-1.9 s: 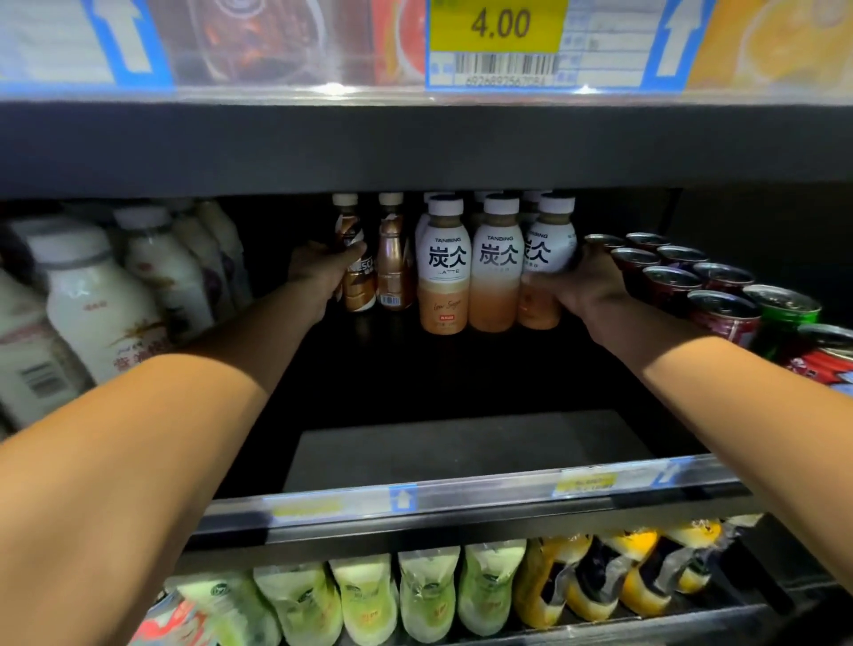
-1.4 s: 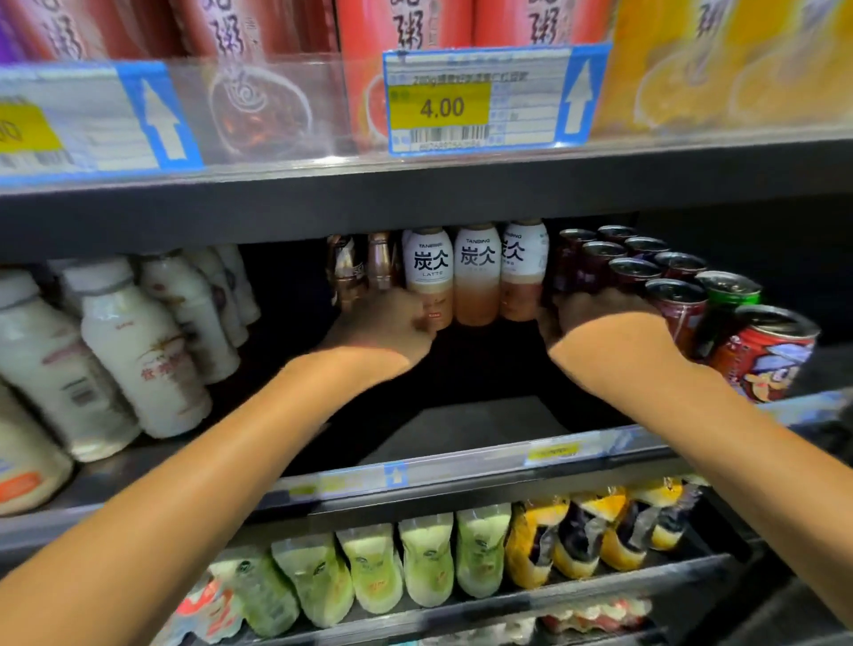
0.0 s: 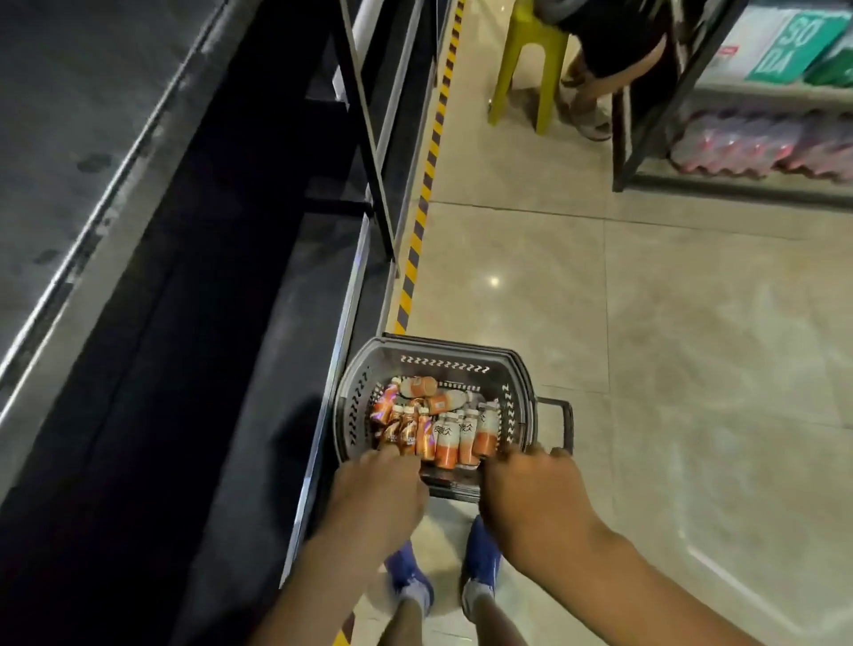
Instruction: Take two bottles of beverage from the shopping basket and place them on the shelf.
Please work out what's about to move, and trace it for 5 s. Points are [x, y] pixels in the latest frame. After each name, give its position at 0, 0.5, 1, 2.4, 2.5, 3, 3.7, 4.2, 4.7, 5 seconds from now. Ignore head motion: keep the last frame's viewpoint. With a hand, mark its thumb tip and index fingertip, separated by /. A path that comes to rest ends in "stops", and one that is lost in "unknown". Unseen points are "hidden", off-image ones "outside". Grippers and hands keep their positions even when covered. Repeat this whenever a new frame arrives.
brown Nescafe coffee bottle: [408, 433] [408, 433] [406, 432] [337, 370] [248, 447] hidden hidden hidden hidden hidden
white and orange Tanbing coffee bottle: [448, 441] [448, 441] [448, 435] [502, 316] [439, 334] hidden hidden hidden hidden hidden
left hand: [423, 466]/[418, 470] [420, 427]/[414, 422] [423, 431]/[403, 428] [404, 343]/[372, 351] [290, 417]/[276, 405] unknown
right hand: [500, 534]/[500, 503] [439, 438]/[446, 434] [431, 435]/[451, 443] [437, 331]/[495, 264] [372, 358]/[427, 273] unknown

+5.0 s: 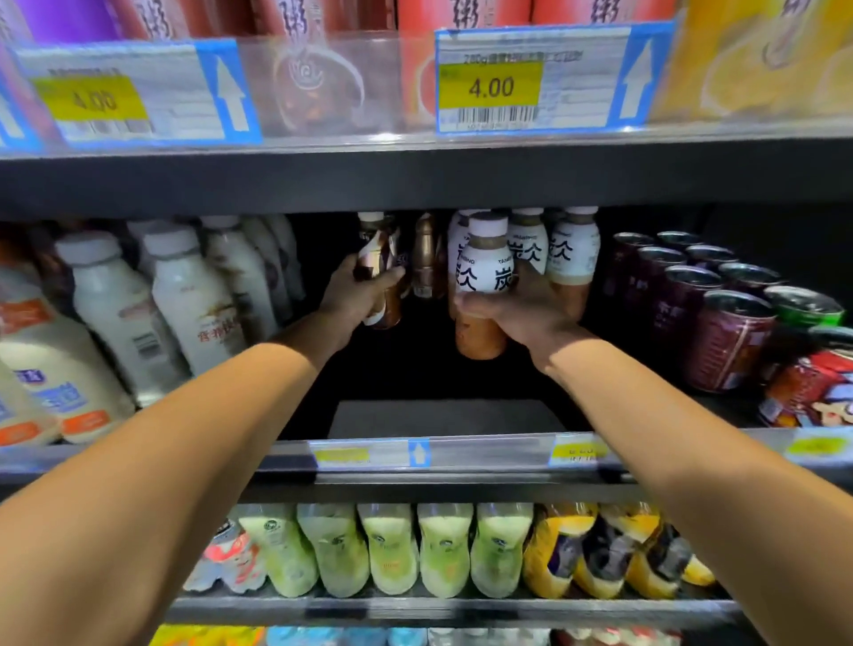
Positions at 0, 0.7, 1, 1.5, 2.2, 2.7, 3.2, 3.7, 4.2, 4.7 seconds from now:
left hand: [407, 268]/[381, 264] [412, 263]/[393, 274] [410, 262]/[385, 278] [552, 390]/[531, 414] outside outside outside outside outside outside
right hand: [454, 301]/[478, 268] [450, 293]/[481, 267] [436, 298]/[475, 275] [594, 396]/[616, 427] outside outside outside outside outside outside

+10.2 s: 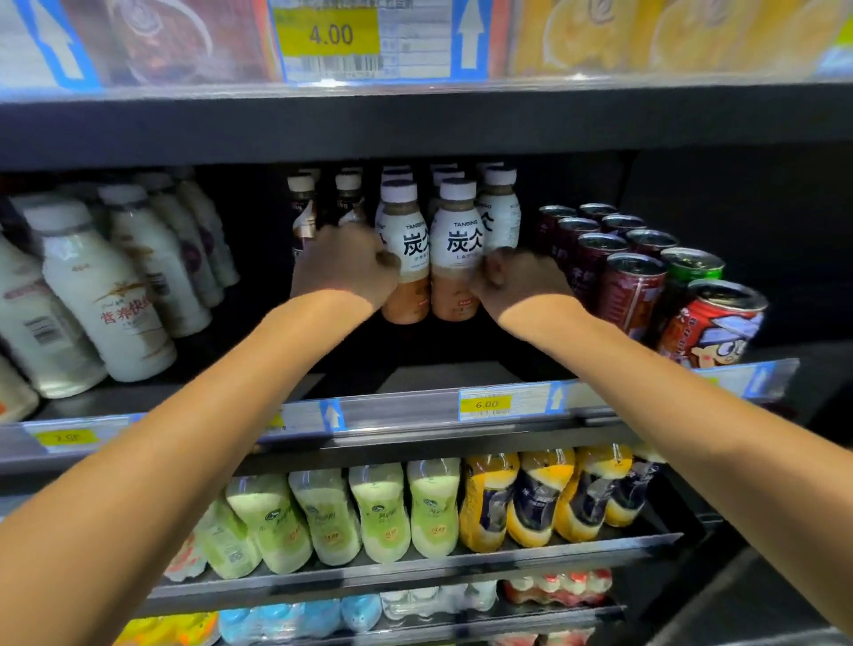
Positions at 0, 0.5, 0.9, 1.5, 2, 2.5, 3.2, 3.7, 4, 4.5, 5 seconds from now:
left hand: [382, 252]/[380, 262] outside/[788, 463] outside outside outside outside outside outside outside outside outside
right hand: [468, 270]/[489, 269] outside outside outside outside outside outside outside outside outside outside

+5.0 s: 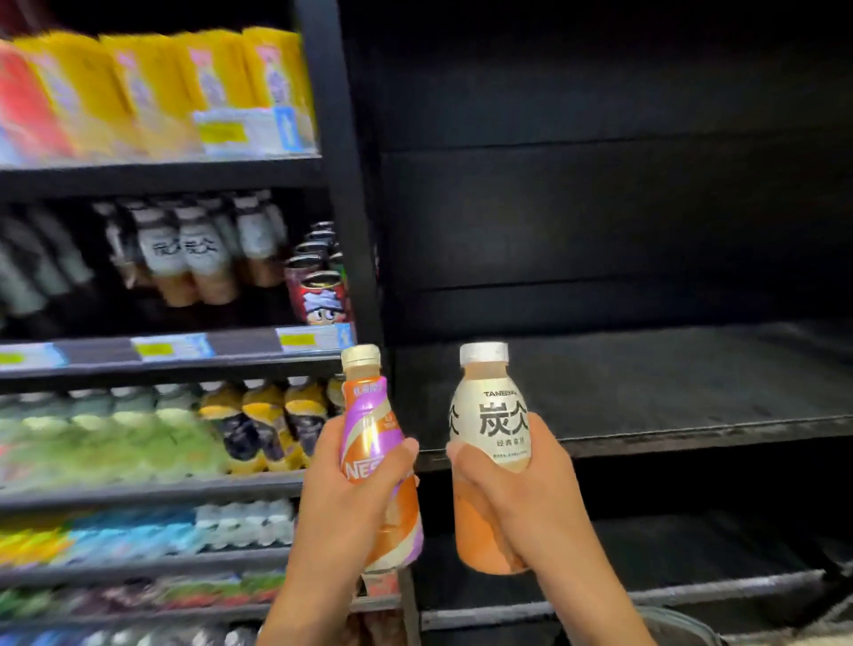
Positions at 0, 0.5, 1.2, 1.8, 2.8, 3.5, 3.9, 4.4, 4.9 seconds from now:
purple and orange Nescafe bottle: [378, 457] outside [17, 297] [91, 265] [106, 257] [104, 262] [104, 262] hidden hidden
white and orange Tanbing coffee bottle: [490, 457] [158, 512] [159, 290] [234, 254] [250, 254] [225, 252] [225, 252] hidden hidden
left hand: [418, 440]/[397, 425] [48, 496]/[20, 491] [21, 270]/[26, 283] [106, 263]/[89, 257] [117, 258]/[102, 247] [110, 279]/[115, 289] [182, 322]/[190, 337] [373, 623]/[367, 601] outside
right hand: [454, 451]/[476, 432] [95, 510]/[164, 473] [126, 281]/[152, 285] [203, 256]/[232, 249] [225, 280]/[246, 264] [197, 278]/[203, 292] [241, 351]/[261, 369] outside outside

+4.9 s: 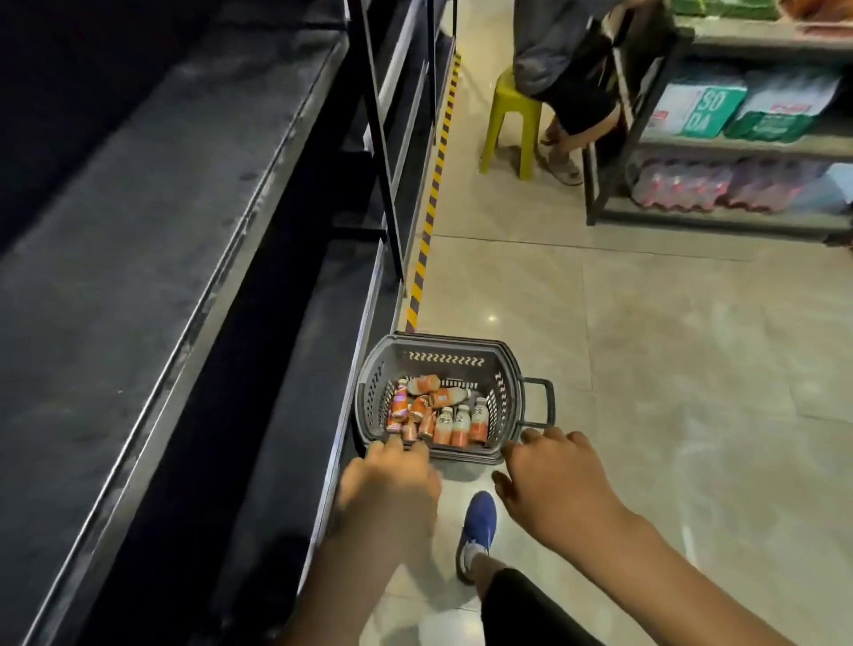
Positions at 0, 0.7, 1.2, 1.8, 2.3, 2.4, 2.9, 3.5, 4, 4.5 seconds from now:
purple and orange Nescafe bottle: [399, 404] [399, 404] [401, 395] [399, 398] [418, 398] [428, 386] [437, 300] [381, 264] [36, 575] hidden
white and orange Tanbing coffee bottle: [461, 426] [461, 426] [461, 426] [459, 424] [469, 406] [475, 395] [499, 318] [476, 231] [219, 359] hidden
left hand: [439, 462]/[424, 458] [436, 381]/[431, 386] [411, 401]/[396, 399] [411, 399]/[392, 397] [429, 394]/[425, 392] [438, 382]/[434, 379] [455, 288]/[450, 292] [398, 237]/[390, 249] [20, 487]/[47, 513] unknown
right hand: [494, 469]/[505, 450] [472, 393]/[472, 388] [451, 420]/[455, 421] [449, 411]/[461, 418] [457, 385]/[473, 395] [463, 371]/[475, 383] [481, 286]/[490, 295] [442, 206]/[458, 208] [120, 373]/[156, 351] unknown

